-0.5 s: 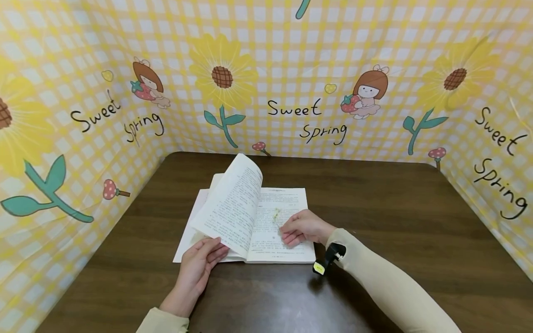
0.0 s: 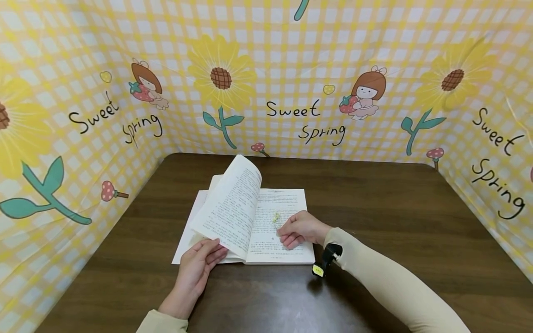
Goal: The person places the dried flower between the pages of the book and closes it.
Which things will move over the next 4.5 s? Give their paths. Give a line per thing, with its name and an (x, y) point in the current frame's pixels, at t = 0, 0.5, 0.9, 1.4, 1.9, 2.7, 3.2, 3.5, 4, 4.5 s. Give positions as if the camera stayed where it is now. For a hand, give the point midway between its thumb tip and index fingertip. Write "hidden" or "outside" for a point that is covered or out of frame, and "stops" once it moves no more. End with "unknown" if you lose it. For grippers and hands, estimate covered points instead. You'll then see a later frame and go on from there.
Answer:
left hand: (212, 239) (211, 239) (211, 240) (211, 234) (214, 235) (210, 233) (199, 225) (190, 225) (190, 227) (186, 228)
right hand: (270, 233) (271, 231) (279, 226) (301, 225) (313, 238) (311, 239) (314, 237) (319, 232) stops

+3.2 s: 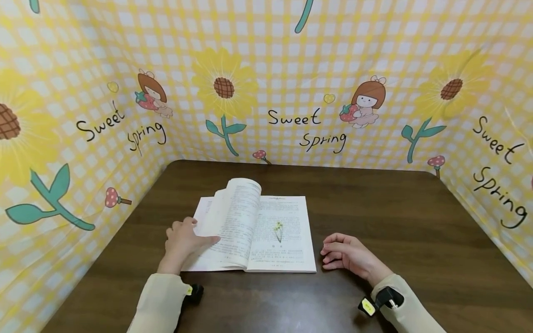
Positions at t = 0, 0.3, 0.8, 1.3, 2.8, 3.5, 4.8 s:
book with magenta cover: (250, 231) (250, 232) (251, 232) (251, 232) (253, 229) (274, 229) (280, 231)
left hand: (200, 231) (192, 231) (191, 233) (188, 234) (199, 205) (256, 208) (304, 255)

